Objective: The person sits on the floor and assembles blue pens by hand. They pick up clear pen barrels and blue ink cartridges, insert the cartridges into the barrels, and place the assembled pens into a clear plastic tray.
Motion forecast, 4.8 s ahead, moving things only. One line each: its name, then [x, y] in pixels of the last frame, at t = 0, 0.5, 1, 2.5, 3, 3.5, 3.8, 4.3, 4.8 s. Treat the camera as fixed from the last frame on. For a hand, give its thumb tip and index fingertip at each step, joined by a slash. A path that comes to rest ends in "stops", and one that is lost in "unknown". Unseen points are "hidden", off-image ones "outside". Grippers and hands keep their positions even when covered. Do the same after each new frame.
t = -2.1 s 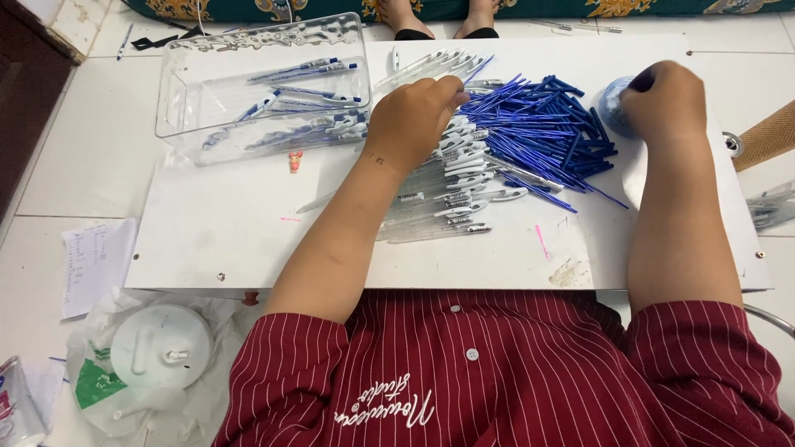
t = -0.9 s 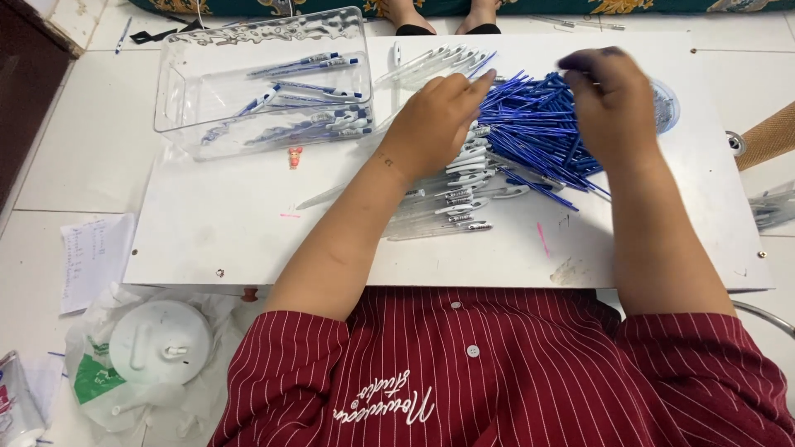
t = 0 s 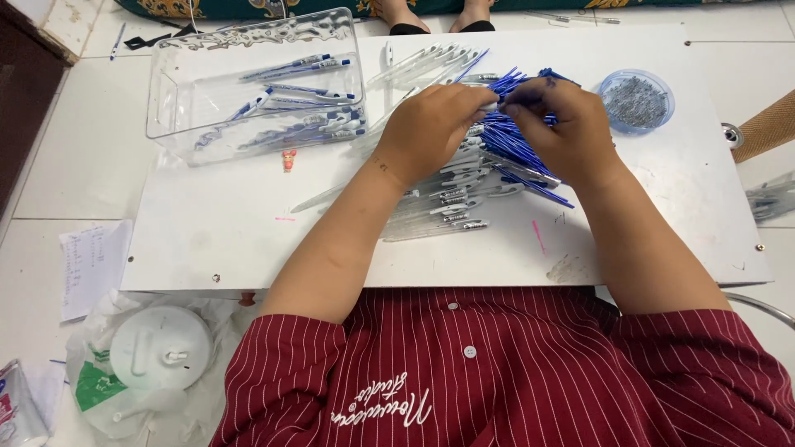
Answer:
clear pen barrel with white clip: [486, 107] [476, 88] [475, 88] [449, 58] [445, 63] [450, 80] [465, 74] [472, 81] [481, 94]
short dark blue pen plunger: hidden hidden hidden hidden hidden [561, 89] [559, 56] [526, 81] [516, 90]
left hand: [477, 115]/[493, 98] [467, 99]/[480, 83] [465, 98]/[478, 82] [447, 69]/[445, 60] [439, 82]/[441, 54] [445, 95]/[454, 80] [453, 88]/[462, 65] [460, 97]/[473, 67] [464, 109]/[479, 70]
right hand: [510, 108]/[508, 101] [502, 139]/[505, 132] [521, 98]/[518, 96] [659, 44]/[655, 29] [568, 91]/[557, 75] [566, 96]/[557, 89] [574, 69]/[566, 60] [537, 85]/[530, 76] [530, 88]/[529, 82]

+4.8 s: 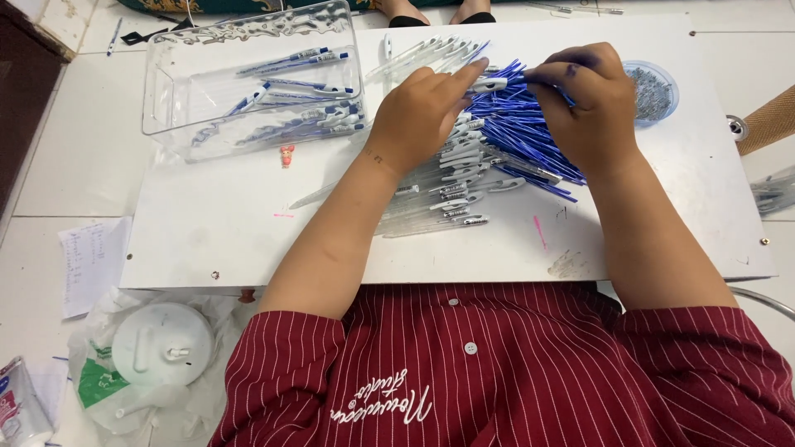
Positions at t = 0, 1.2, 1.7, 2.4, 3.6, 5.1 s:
clear pen barrel with white clip: [482, 86] [500, 108] [409, 98] [293, 86] stops
clear pen barrel with white clip: hidden hidden hidden hidden [449, 83] [481, 100]
left hand: [465, 100]/[480, 61] [472, 109]/[497, 98] [347, 19]/[317, 4] [446, 115]/[429, 125] [450, 94]/[442, 92] [477, 110]/[481, 94]
right hand: [532, 78]/[531, 73] [524, 69]/[529, 132] [595, 46]/[591, 53] [610, 49]/[606, 51] [617, 79]/[620, 78] [496, 108]/[497, 102]

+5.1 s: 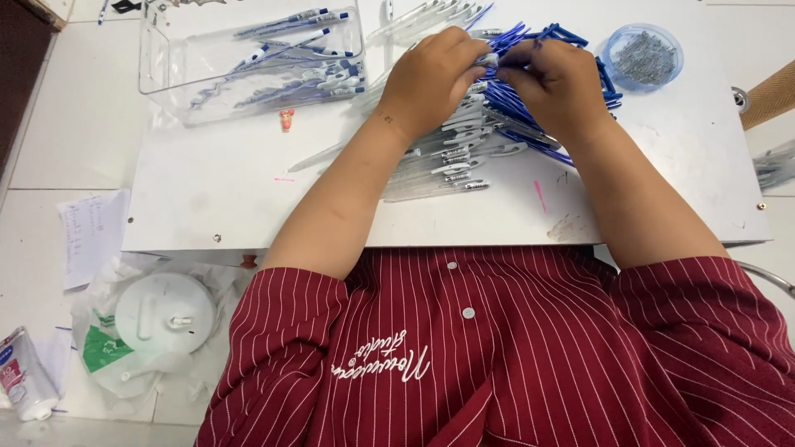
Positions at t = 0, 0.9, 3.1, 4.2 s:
clear pen barrel with white clip: [486, 60] [493, 72] [445, 17] [468, 23]
left hand: [481, 71]/[486, 53] [488, 81]/[491, 70] [450, 24]/outside [459, 34]/[471, 3]
right hand: [501, 69]/[501, 62] [507, 65]/[501, 55] [587, 28]/[585, 18] [578, 11]/[572, 0]

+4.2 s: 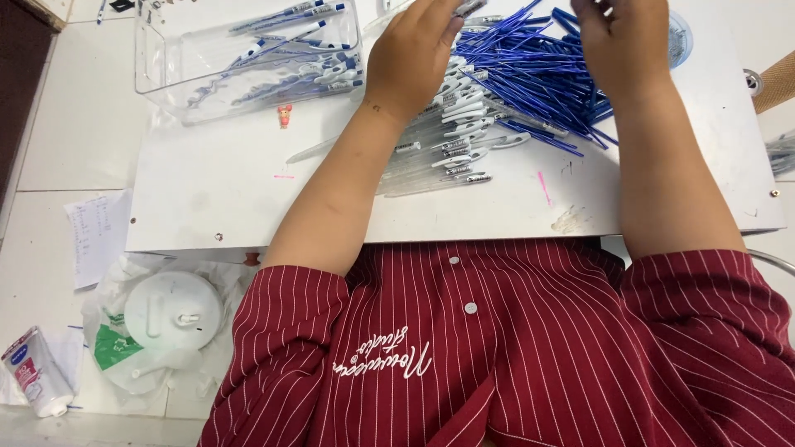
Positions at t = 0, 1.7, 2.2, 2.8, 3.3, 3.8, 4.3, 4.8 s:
clear pen barrel with white clip: [465, 10] [477, 25] [482, 27] [503, 47] [508, 56] [497, 40] [505, 51] [492, 36]
left hand: [455, 22]/outside [458, 40]/outside [462, 42]/[480, 6] [482, 60]/[498, 40] [487, 62]/[505, 51] [475, 55]/[490, 35] [483, 64]/[499, 46] [476, 53]/[492, 13]

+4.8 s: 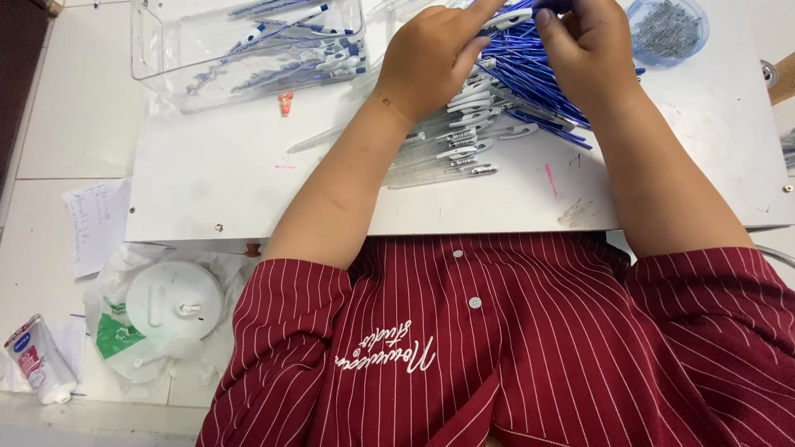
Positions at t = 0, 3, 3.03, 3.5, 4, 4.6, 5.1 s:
clear pen barrel with white clip: hidden hidden hidden [440, 15] [458, 7] [485, 36] [484, 44]
left hand: [485, 39]/outside [426, 49]/[423, 36] [426, 50]/[424, 33] [430, 30]/[425, 34] [453, 14]/outside [486, 47]/[489, 29] [486, 55]/[489, 33]
right hand: [545, 13]/[536, 4] [650, 24]/[653, 10] [649, 25]/[652, 9] [647, 21]/[655, 1] outside [520, 38]/[520, 23] [504, 54]/[504, 21]

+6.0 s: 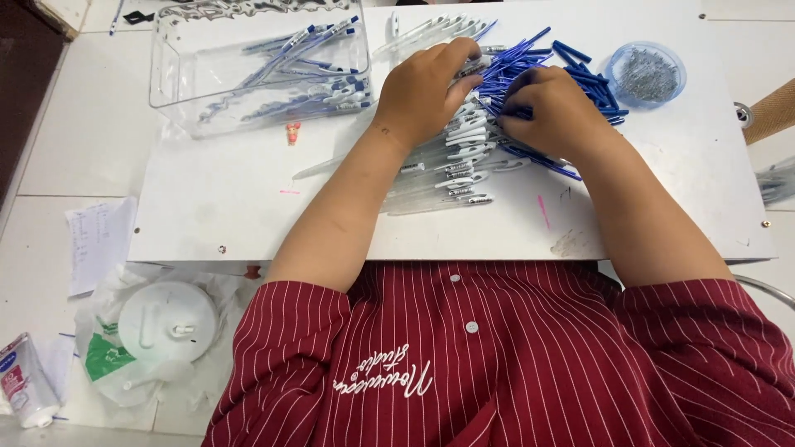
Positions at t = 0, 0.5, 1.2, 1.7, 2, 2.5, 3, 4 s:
clear pen barrel with white clip: [473, 65] [467, 56] [469, 60] [479, 70] [470, 51] [477, 55] [477, 63] [499, 86]
thin blue ink cartridge: hidden [531, 62] [578, 32] [570, 37] hidden hidden hidden hidden
left hand: [479, 78]/[472, 61] [476, 69]/[469, 50] [477, 72]/[472, 52] [487, 84]/[481, 63] [481, 64]/[475, 44] [481, 67]/[476, 47] [464, 81]/[485, 46] [470, 88]/[505, 70]
right hand: [499, 120]/[503, 113] [530, 74]/[524, 58] [558, 43]/[537, 40] [550, 48]/[531, 43] [525, 73]/[532, 37] [567, 111]/[565, 102] [539, 98]/[536, 85] [511, 95]/[512, 69]

